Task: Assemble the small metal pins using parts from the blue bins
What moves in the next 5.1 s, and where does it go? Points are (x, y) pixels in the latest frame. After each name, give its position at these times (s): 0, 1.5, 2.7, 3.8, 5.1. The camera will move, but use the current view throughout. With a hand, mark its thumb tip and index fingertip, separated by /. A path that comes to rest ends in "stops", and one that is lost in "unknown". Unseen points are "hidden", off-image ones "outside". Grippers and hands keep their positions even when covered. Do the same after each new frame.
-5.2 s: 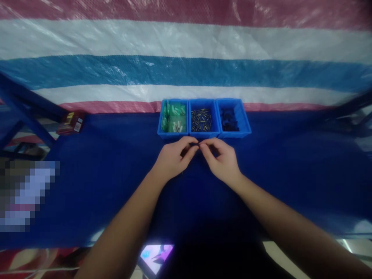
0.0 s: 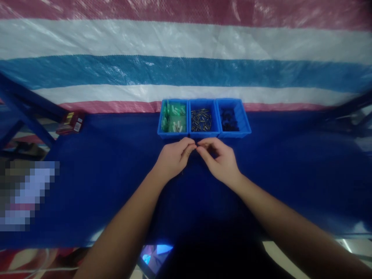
small metal pin: (183, 173) (183, 173) (185, 164) (190, 157) (189, 157)
left hand: (195, 146)/(194, 149) (194, 146)/(186, 158) (184, 140)/(186, 149) stops
right hand: (198, 149)/(198, 146) (228, 126)/(220, 137) (185, 173)/(180, 163) (196, 157)/(188, 155) (197, 158)/(187, 155)

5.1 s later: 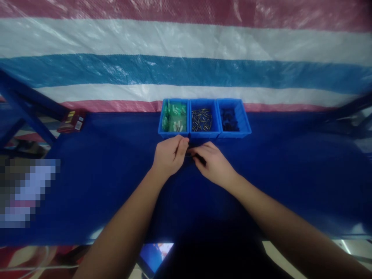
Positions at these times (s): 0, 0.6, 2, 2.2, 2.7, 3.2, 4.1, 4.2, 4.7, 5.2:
small metal pin: (189, 157) (191, 156) (197, 143) stops
left hand: (186, 140)/(187, 148) (186, 140)/(187, 149) (193, 146)/(197, 141) (193, 146)/(197, 140) (195, 147)/(198, 140) (195, 146)/(198, 140) (195, 146)/(197, 144) (194, 146)/(196, 144) (196, 147)/(196, 145) (195, 145)/(193, 148)
right hand: (197, 158)/(187, 155) (198, 157)/(187, 152) (203, 147)/(200, 146) (202, 148)/(199, 145) (200, 146)/(202, 143) (201, 146)/(200, 144) (201, 145)/(198, 144) stops

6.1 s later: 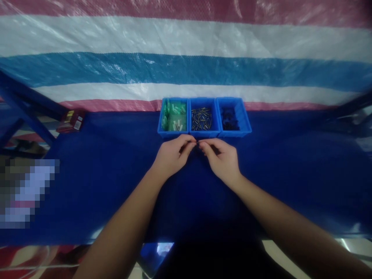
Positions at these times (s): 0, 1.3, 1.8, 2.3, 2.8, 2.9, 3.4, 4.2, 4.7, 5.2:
left hand: (194, 145)/(195, 142) (194, 145)/(196, 143) (196, 146)/(195, 149) (197, 147)/(198, 142) (196, 147)/(196, 149) (196, 147)/(195, 149) (196, 147)/(195, 149) (193, 142)/(184, 154) (191, 141)/(182, 153) (192, 143)/(186, 153)
right hand: (202, 144)/(199, 143) (201, 145)/(197, 144) (200, 148)/(195, 145) (200, 145)/(201, 142) (201, 144)/(200, 154) (200, 144)/(200, 155) (201, 144)/(201, 157) (214, 130)/(205, 132) (199, 154)/(195, 150) (202, 157)/(195, 154)

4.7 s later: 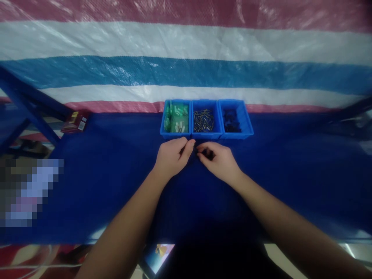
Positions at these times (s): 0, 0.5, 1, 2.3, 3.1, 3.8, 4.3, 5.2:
small metal pin with black sleeve: (197, 153) (198, 156) (201, 147) stops
left hand: (193, 142)/(184, 154) (194, 144)/(188, 154) (197, 150)/(201, 144) (196, 148)/(201, 142) (196, 147)/(200, 141) (195, 146)/(200, 141) (197, 148)/(200, 142) (196, 148)/(200, 138)
right hand: (201, 155)/(196, 151) (203, 158)/(196, 156) (205, 151)/(202, 144) (203, 146)/(200, 148) stops

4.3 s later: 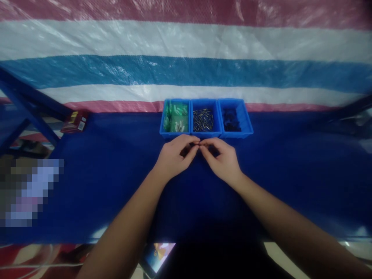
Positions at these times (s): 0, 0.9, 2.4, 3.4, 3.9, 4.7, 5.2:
left hand: (197, 147)/(200, 141) (196, 147)/(200, 137) (199, 148)/(204, 142) (198, 147)/(203, 142) (203, 151)/(208, 144) (201, 149)/(205, 139) (201, 150)/(206, 139)
right hand: (202, 147)/(200, 145) (202, 147)/(199, 146) (206, 149)/(202, 148) (205, 150)/(202, 149) (207, 148)/(208, 142) (206, 148)/(205, 146) (206, 148)/(205, 146)

